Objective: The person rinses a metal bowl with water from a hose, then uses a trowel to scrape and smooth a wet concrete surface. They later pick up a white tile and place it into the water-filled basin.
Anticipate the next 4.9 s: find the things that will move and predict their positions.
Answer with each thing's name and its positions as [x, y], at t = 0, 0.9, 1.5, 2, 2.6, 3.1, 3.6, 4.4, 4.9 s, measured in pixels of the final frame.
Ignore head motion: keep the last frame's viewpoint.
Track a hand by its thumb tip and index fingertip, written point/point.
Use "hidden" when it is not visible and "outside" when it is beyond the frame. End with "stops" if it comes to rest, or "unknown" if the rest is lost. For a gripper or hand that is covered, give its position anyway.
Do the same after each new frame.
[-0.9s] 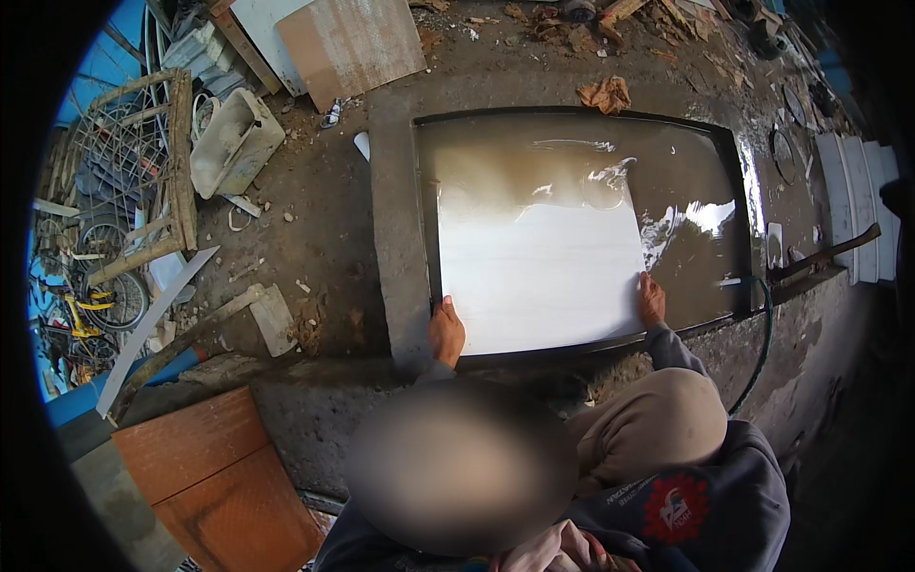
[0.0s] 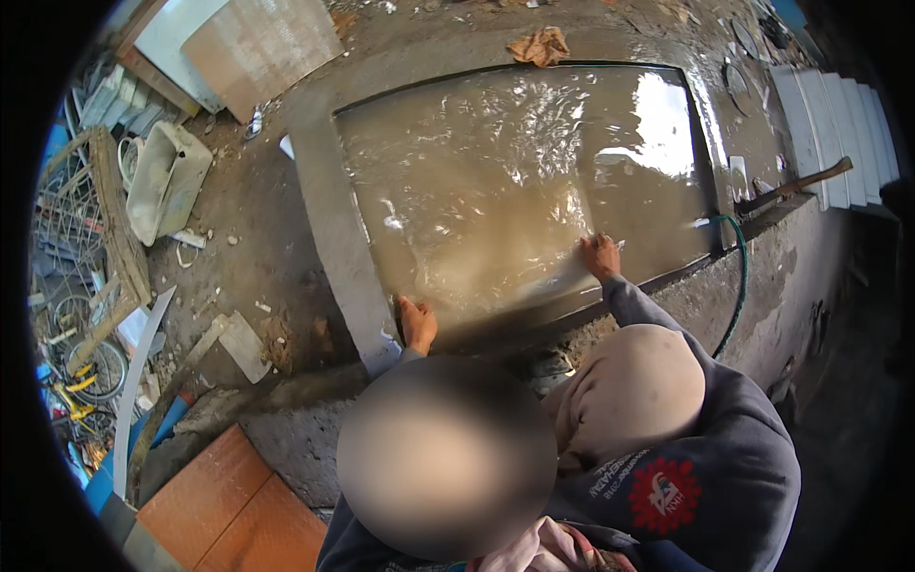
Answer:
pair of white tiles with terracotta backs: [240, 515] [240, 515] [265, 534] [295, 543] [325, 537] [330, 531] [330, 536] [361, 548] [354, 550]
left hand: [423, 297]/[406, 295] outside outside outside outside outside outside outside outside
right hand: [583, 237]/[593, 241] [448, 338]/[472, 332] [141, 513]/[147, 493] [170, 524]/[169, 510] [213, 539]/[201, 519] [217, 536]/[208, 515] [222, 559]/[214, 537] outside/[282, 571] outside

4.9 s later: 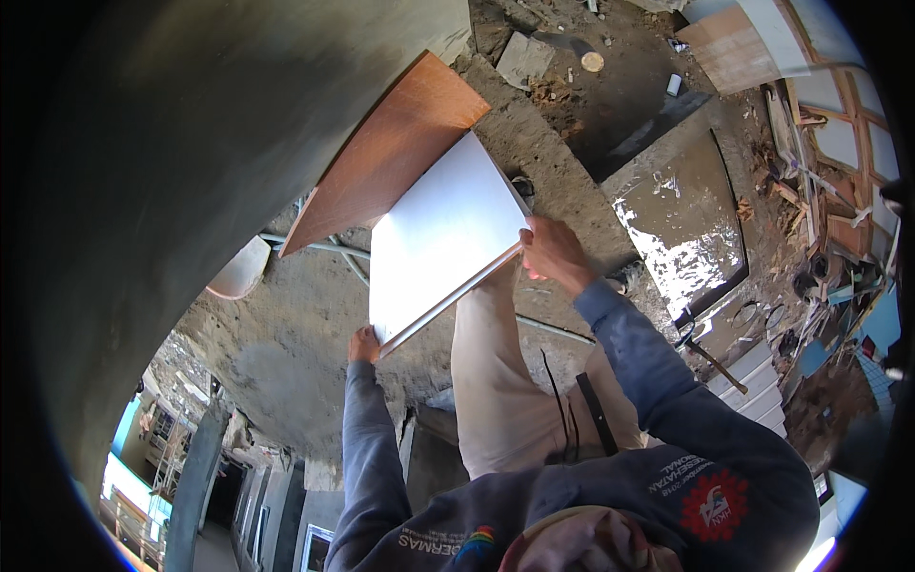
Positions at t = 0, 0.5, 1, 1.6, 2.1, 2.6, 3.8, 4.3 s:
pair of white tiles with terracotta backs: [443, 239] [433, 242] [524, 289] [677, 276] [685, 256] [682, 245] [666, 235] [668, 236]
left hand: [370, 327]/[372, 334] [370, 312]/[374, 311] [410, 333]/[402, 346] [679, 251]/[662, 247] [688, 240]/[672, 238] [680, 232]/[666, 227] [658, 234]/[652, 220] [651, 240]/[649, 231]
right hand: [522, 225]/[526, 226] [493, 211]/[502, 207] [628, 317]/[620, 313] [699, 337]/[685, 338] [689, 314]/[689, 314] [688, 302]/[686, 301] [673, 291]/[669, 290] [672, 303]/[670, 304]

